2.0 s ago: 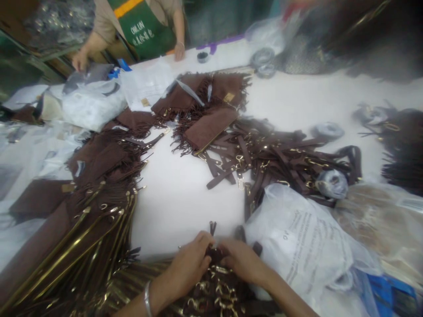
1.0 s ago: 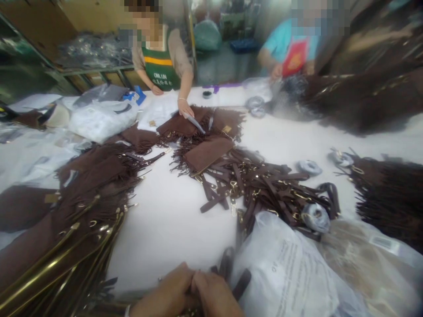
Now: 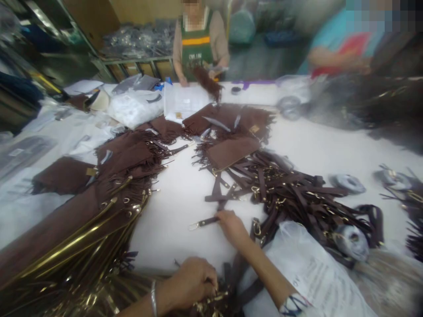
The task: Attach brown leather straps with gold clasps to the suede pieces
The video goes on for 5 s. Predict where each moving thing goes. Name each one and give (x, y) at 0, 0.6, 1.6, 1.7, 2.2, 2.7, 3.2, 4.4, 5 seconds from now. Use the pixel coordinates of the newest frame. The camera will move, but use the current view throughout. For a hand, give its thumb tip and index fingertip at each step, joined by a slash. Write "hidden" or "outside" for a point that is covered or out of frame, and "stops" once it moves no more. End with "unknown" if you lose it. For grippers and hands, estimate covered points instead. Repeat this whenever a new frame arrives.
brown leather strap with gold clasp: (207, 222) (214, 239) (227, 287) (227, 287) (227, 285) (228, 278) (228, 271) hidden hidden
brown leather strap with gold clasp: (255, 234) (255, 234) (255, 234) (255, 234) (255, 234) (255, 234) (251, 237) (222, 265) (232, 285)
left hand: (213, 294)/(218, 295) (211, 287)/(214, 291) (212, 289)/(216, 291) (213, 291)/(217, 292) (219, 298)/(219, 292) (210, 288)/(213, 292) (216, 290)/(215, 298) (207, 295)/(200, 309) (208, 287)/(209, 288)
right hand: (218, 223)/(213, 221) (212, 240)/(211, 241) (225, 292)/(224, 293) (226, 291)/(223, 292) (225, 285)/(224, 288) unknown

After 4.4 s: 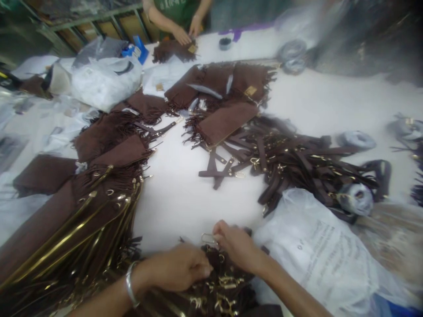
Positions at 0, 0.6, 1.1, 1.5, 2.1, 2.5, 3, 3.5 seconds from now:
brown leather strap with gold clasp: (225, 240) (234, 255) (232, 258) (231, 257) (230, 257) (230, 255) stops
left hand: (212, 270)/(206, 282) (214, 260)/(214, 260) (215, 263)/(220, 263) (214, 264)/(220, 266) (211, 266)/(221, 266) (210, 268)/(221, 269) (213, 269)/(221, 268) (221, 272)/(222, 266)
right hand: (219, 239)/(215, 240) (235, 264)/(229, 268) (233, 268)/(238, 281) (234, 273)/(232, 273) (234, 269)/(232, 269) stops

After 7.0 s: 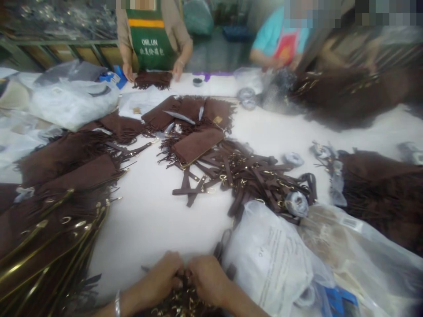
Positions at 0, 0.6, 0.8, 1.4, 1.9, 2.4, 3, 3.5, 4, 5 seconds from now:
brown leather strap with gold clasp: (188, 191) (188, 191) (187, 191) (203, 219) (200, 231) (202, 258) (202, 263) (203, 265) (202, 264) hidden
brown leather strap with gold clasp: hidden hidden hidden (196, 201) (196, 201) (196, 201) (196, 201) (196, 201) (196, 201) (191, 192)
right hand: (194, 279)/(189, 279) (203, 220)/(200, 220) (197, 195)/(192, 191) (204, 226)/(204, 232) (189, 232)/(189, 234) (196, 266)/(194, 267) (194, 274)/(193, 277) (199, 282)/(195, 279) (197, 286)/(194, 281) (187, 204)/(189, 201)

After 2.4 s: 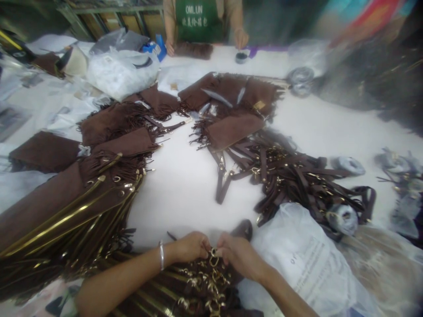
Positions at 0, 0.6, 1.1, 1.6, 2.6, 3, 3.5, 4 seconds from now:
brown leather strap with gold clasp: (224, 188) (224, 188) (224, 188) (224, 188) (220, 178) (219, 200) (231, 220) (219, 246)
left hand: (206, 258)/(211, 259) (215, 260)/(209, 262) (210, 261)/(211, 261) (213, 268)/(212, 262) unknown
right hand: (221, 250)/(219, 250) (218, 256)/(216, 258) (222, 265)/(217, 261) (220, 268)/(217, 262) (216, 190)/(218, 187) (232, 205)/(225, 203) (218, 218)/(215, 218) (209, 251)/(206, 248)

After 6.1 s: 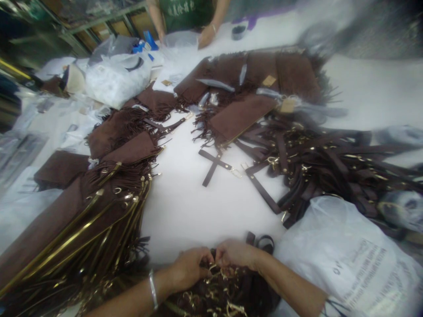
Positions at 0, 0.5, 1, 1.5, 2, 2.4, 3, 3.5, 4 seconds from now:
brown leather strap with gold clasp: (217, 160) (217, 160) (217, 160) (217, 160) (217, 160) (217, 160) (217, 160) (225, 168) (194, 210)
left hand: (208, 277)/(213, 268) (207, 276)/(212, 269) (207, 273)/(211, 266) (208, 262)/(207, 261) (206, 260)/(205, 265) (207, 266)/(214, 262) (209, 258)/(215, 257) (213, 256)/(216, 257) (211, 255)/(216, 254)
right hand: (222, 267)/(219, 268) (224, 266)/(221, 269) (223, 267)/(221, 267) (227, 264)/(223, 268) (228, 254)/(221, 256) (225, 261)/(220, 265) (232, 247)/(232, 252) (237, 183)/(237, 187) (217, 206)/(206, 199)

